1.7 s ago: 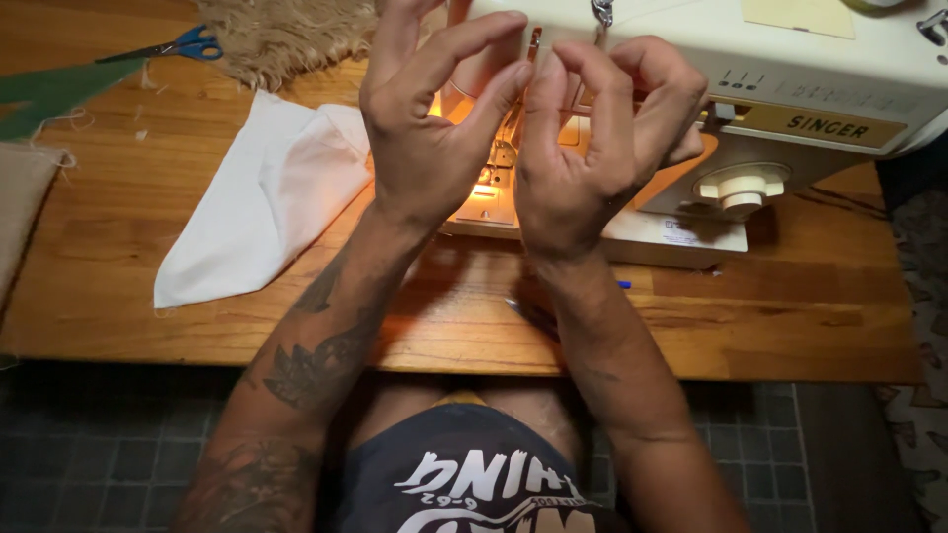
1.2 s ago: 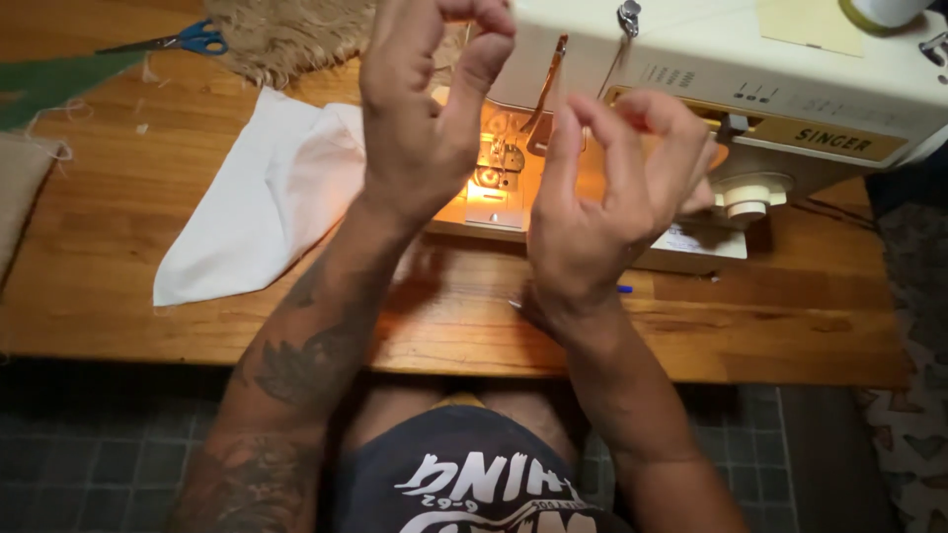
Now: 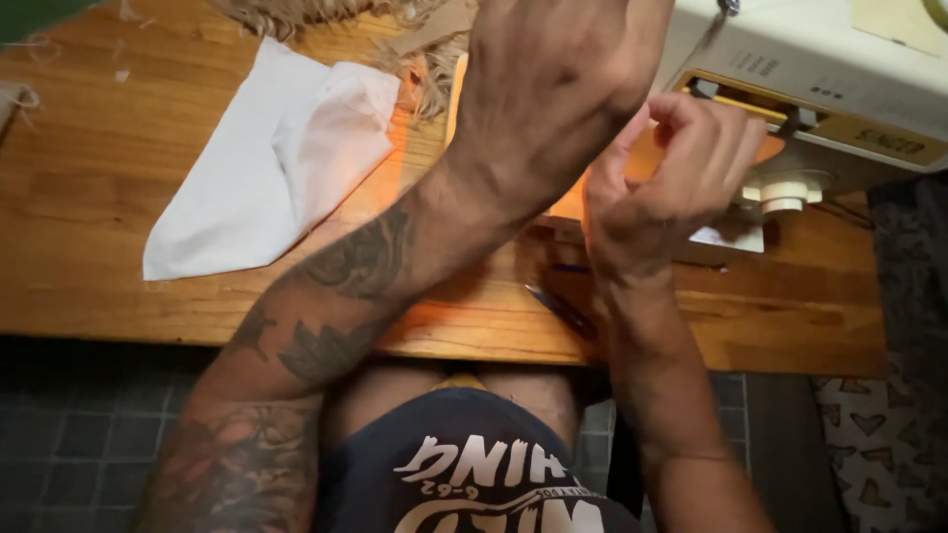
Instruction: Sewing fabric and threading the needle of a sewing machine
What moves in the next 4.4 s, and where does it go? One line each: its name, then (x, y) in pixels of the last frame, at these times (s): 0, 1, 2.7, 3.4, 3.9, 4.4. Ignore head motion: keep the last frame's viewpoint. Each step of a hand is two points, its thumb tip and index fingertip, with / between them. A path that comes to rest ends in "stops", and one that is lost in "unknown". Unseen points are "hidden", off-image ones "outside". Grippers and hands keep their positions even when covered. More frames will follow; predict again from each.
white sewing thread: (646, 104) (556, 118) (662, 61) hidden hidden hidden
left hand: (596, 17)/(623, 45) (563, 11)/(565, 20) outside/(675, 26) (634, 20)/(660, 9) (654, 8)/(658, 33) (563, 169)/(566, 185)
right hand: (665, 122)/(653, 122) (545, 151)/(550, 141) (613, 81)/(621, 100) (536, 183)/(554, 162) (559, 169)/(567, 170) (460, 271)/(450, 265)

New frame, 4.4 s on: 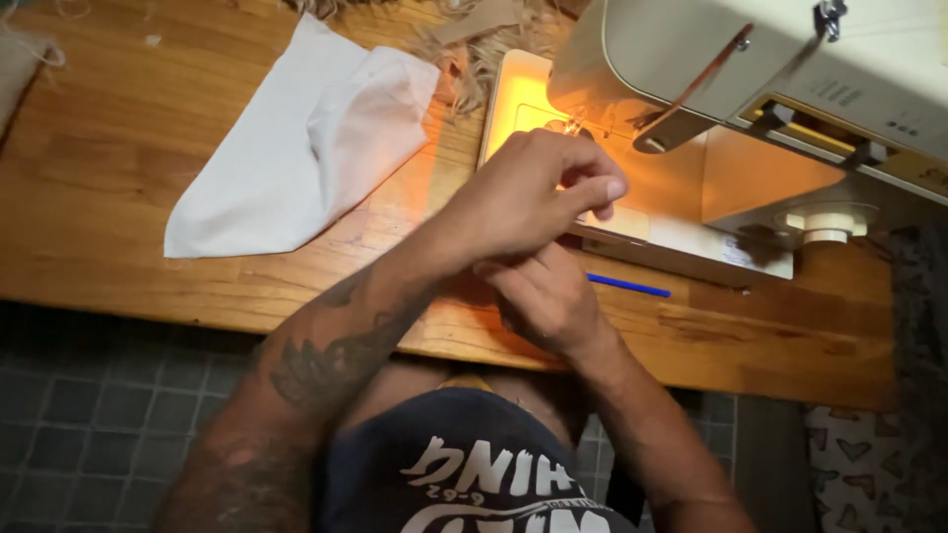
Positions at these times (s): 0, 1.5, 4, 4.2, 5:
white sewing thread: hidden hidden (802, 60) (792, 42) (620, 142)
left hand: (615, 185)/(614, 201) (495, 155)/(493, 161) (785, 40)/(819, 6) (774, 52)/(802, 9) (612, 155)/(613, 151)
right hand: (492, 277)/(481, 270) (741, 160)/(757, 150) unknown

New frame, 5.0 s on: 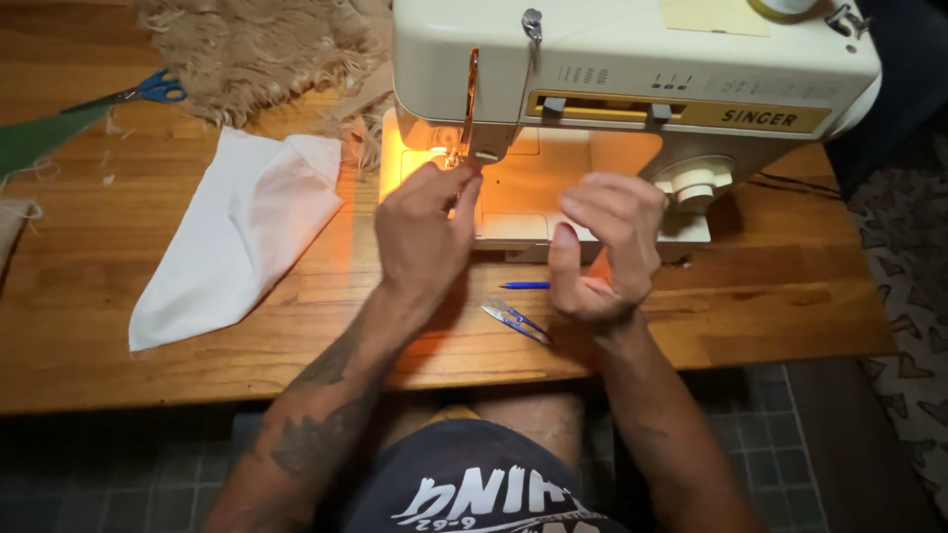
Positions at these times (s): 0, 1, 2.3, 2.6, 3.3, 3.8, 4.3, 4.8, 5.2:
white sewing thread: (481, 167) (442, 188) (356, 103) (425, 88) (449, 84) (481, 73) (476, 73) (468, 71) (452, 134)
left hand: (479, 180)/(477, 176) (420, 201)/(427, 200) (339, 68)/(322, 76) (403, 57)/(390, 49) (411, 48)/(398, 46) (464, 87)/(452, 35) (460, 87)/(438, 19) (476, 58)/(452, 62) (417, 46)/(412, 52)
right hand: (551, 230)/(559, 203) (455, 170)/(461, 172) (332, 191)/(373, 43) (433, 105)/(446, 51) (479, 87)/(485, 82) (486, 69)/(490, 63) (483, 71)/(485, 59) (472, 70)/(473, 52) (471, 152)/(480, 155)

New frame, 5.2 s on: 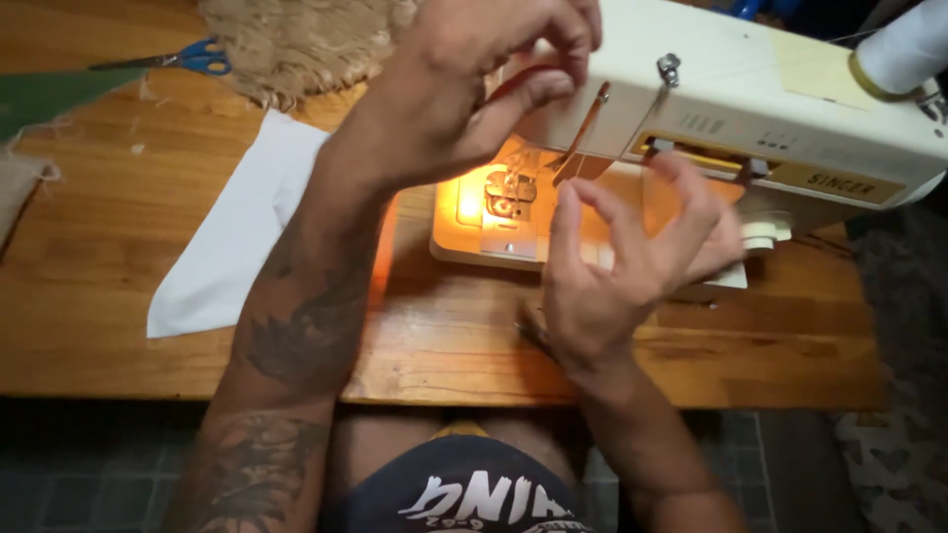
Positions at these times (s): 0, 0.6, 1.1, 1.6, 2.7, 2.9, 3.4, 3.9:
white sewing thread: (572, 155) (514, 131) (532, 175) (525, 173) (516, 185) (528, 215) (497, 291) (490, 277)
left hand: (575, 66)/(571, 72) (490, 111)/(507, 94) (507, 174)/(510, 174) (526, 186)/(530, 188) (510, 195)/(509, 204) (533, 235)/(528, 245) (494, 308)/(482, 314) (480, 280)/(474, 287)
right hand: (572, 174)/(582, 178) (491, 213)/(520, 166) (513, 238)/(547, 184) (559, 240)/(574, 206) (573, 255)/(578, 228) (567, 262)/(570, 237) (508, 300)/(493, 280) (502, 279)/(498, 273)

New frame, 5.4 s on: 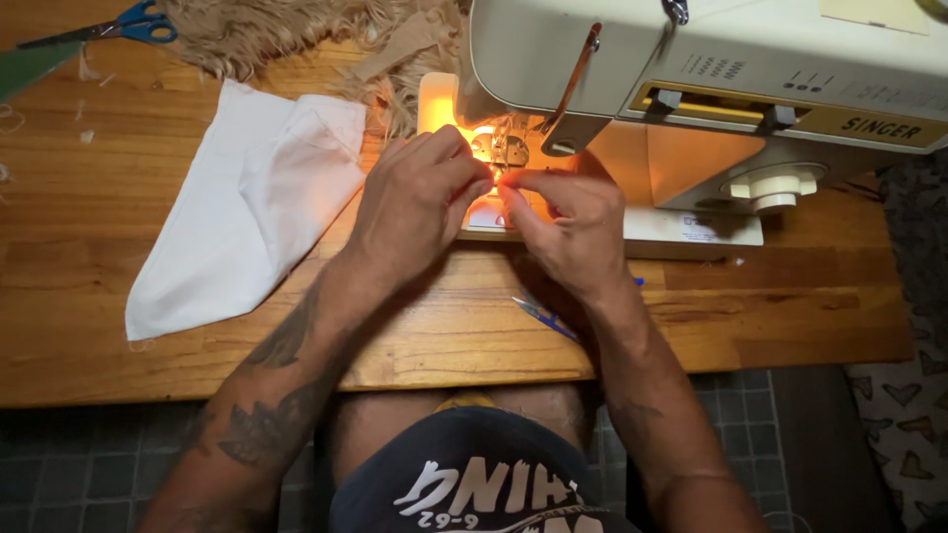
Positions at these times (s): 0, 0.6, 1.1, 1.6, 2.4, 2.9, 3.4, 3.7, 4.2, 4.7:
blue thread snips: (547, 318) (547, 318) (547, 318) (547, 318) (547, 318) (547, 318) (547, 318) (547, 318) (547, 318) (573, 308)
white sewing thread: (496, 179) (493, 184) (495, 179) (491, 182) (494, 163) (498, 161) (541, 223) (550, 246) (558, 261) (556, 253)
left hand: (493, 177)/(477, 189) (494, 182)/(475, 193) (488, 182)/(473, 171) (487, 179)/(480, 173) (443, 147)/(470, 112) (467, 131)/(458, 138) (528, 242)/(537, 195) (545, 252)/(555, 232) (536, 259)/(545, 252) (539, 256)/(544, 248)
right hand: (500, 192)/(505, 182) (502, 195)/(504, 186) (505, 189)/(509, 179) (498, 195)/(505, 179) (511, 166)/(513, 175) (501, 173)/(513, 180) (549, 218)/(546, 216) (564, 250)/(557, 243) (570, 269)/(566, 269) (564, 321)/(565, 316)

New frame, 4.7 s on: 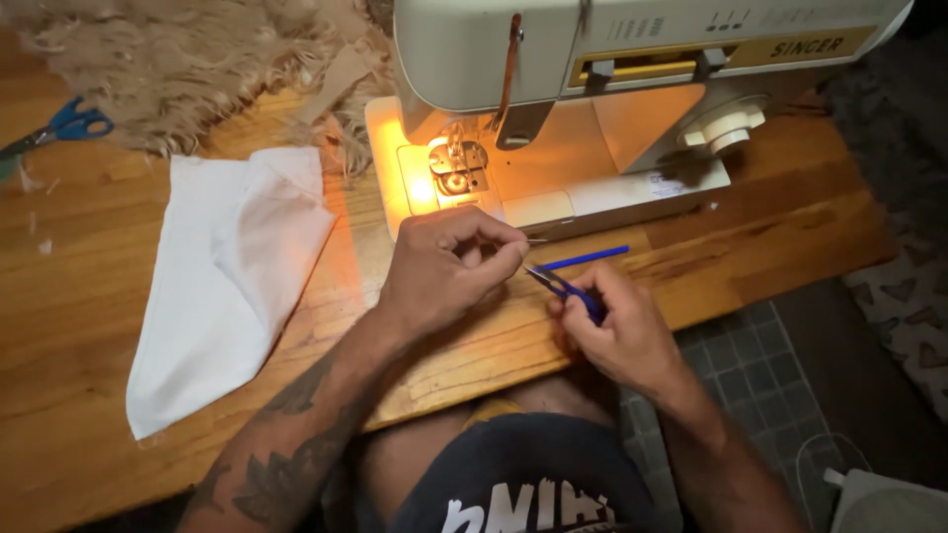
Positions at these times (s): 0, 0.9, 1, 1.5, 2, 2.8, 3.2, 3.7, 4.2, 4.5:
blue thread snips: (566, 290) (550, 259) (553, 260) (529, 324) stops
white sewing thread: (535, 241) (529, 243) (528, 244) (526, 251) (483, 221) (459, 174) (450, 159) (459, 174) (458, 177) (454, 162)
left hand: (519, 248)/(522, 239) (519, 250)/(525, 245) (517, 250)/(523, 244) (520, 247)/(523, 240) (478, 212)/(477, 212) (438, 178)/(430, 180) (428, 169)/(413, 173) (451, 181)/(441, 180) (452, 184)/(439, 186) (437, 176)/(420, 172)
right hand: (561, 305)/(560, 300) (556, 260)/(541, 270) (561, 263)/(547, 270) (516, 309)/(543, 268) (485, 236)/(488, 206) (484, 176)/(484, 170) (475, 168)/(489, 168) (478, 197)/(492, 185) (470, 191)/(482, 186) (469, 171)/(480, 174)

